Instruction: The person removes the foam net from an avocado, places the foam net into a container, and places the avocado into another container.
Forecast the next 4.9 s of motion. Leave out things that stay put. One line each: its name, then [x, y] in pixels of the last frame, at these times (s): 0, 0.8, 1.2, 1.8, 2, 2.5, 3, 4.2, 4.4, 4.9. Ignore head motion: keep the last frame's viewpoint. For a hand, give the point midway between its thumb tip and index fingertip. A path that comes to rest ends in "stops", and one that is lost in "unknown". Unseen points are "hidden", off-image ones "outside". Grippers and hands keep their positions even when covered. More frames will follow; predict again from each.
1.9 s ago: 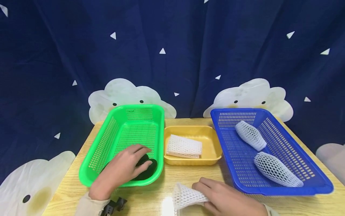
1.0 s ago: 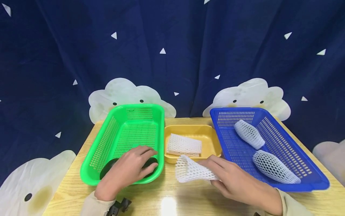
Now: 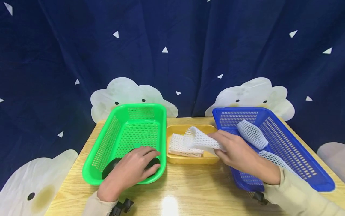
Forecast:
white foam net sleeve: [202, 140] [195, 129] [193, 122] [187, 121] [185, 123] [183, 127] [181, 129] [180, 132] stops
right hand: [213, 142] [207, 132] [201, 125] [195, 123] [193, 124] [191, 126] [190, 128] [188, 131] [190, 132] [189, 137]

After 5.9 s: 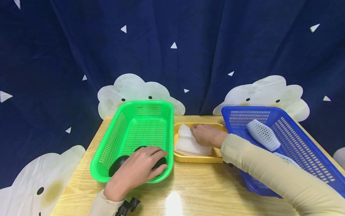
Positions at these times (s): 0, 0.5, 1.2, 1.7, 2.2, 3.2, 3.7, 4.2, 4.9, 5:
white foam net sleeve: [187, 132] [189, 130] [196, 133] stops
white foam net sleeve: [287, 160] [287, 160] [287, 160] [287, 160] [287, 160] [287, 160] [287, 160] [287, 160] [291, 175] [291, 175]
right hand: [196, 133] [197, 135] [203, 127] [216, 120] [233, 122] [258, 143] [270, 154] unknown

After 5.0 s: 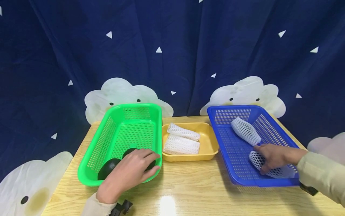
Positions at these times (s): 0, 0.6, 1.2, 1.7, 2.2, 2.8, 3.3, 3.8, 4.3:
white foam net sleeve: [269, 166] [267, 166] [266, 166] [265, 167] [260, 165] [258, 163] [255, 159] [252, 157] [244, 160]
dark avocado: [264, 164] [262, 164] [260, 164] [260, 165] [255, 163] [253, 161] [251, 157] [248, 155] [241, 159]
right hand: [259, 159] [256, 160] [254, 161] [253, 161] [247, 161] [245, 160] [242, 154] [238, 153] [231, 158]

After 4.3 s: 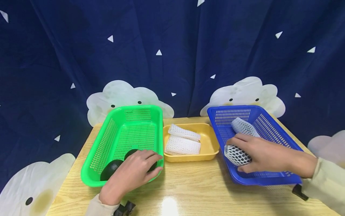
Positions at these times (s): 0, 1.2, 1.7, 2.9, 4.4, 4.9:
white foam net sleeve: [244, 158] [224, 173] [218, 186] [205, 195] [195, 195] [195, 193]
dark avocado: [241, 157] [222, 172] [216, 185] [203, 195] [193, 194] [193, 193]
left hand: [164, 164] [165, 165] [167, 166] [178, 176] [184, 188] [185, 188]
right hand: [231, 157] [213, 172] [208, 186] [195, 195] [185, 195] [185, 193]

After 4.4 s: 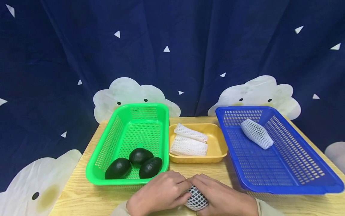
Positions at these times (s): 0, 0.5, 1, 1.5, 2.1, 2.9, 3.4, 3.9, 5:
left hand: [190, 191] [190, 192] [182, 189] [186, 192] [188, 193] [197, 193] stops
right hand: [190, 198] [190, 197] [195, 194] [196, 194] [197, 196] [197, 197] [198, 198] [199, 200] [201, 197]

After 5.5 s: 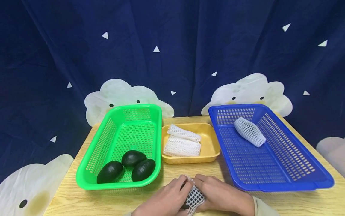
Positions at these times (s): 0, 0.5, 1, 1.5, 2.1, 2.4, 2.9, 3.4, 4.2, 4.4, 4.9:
dark avocado: [190, 198] [188, 198] [188, 199] [186, 199] [183, 197] [178, 193] [177, 192] [177, 189] [169, 181] [167, 179] [159, 173]
left hand: [192, 197] [192, 197] [193, 198] [191, 199] [189, 198] [185, 194] [184, 193] [184, 190] [176, 180] [173, 178] [165, 171]

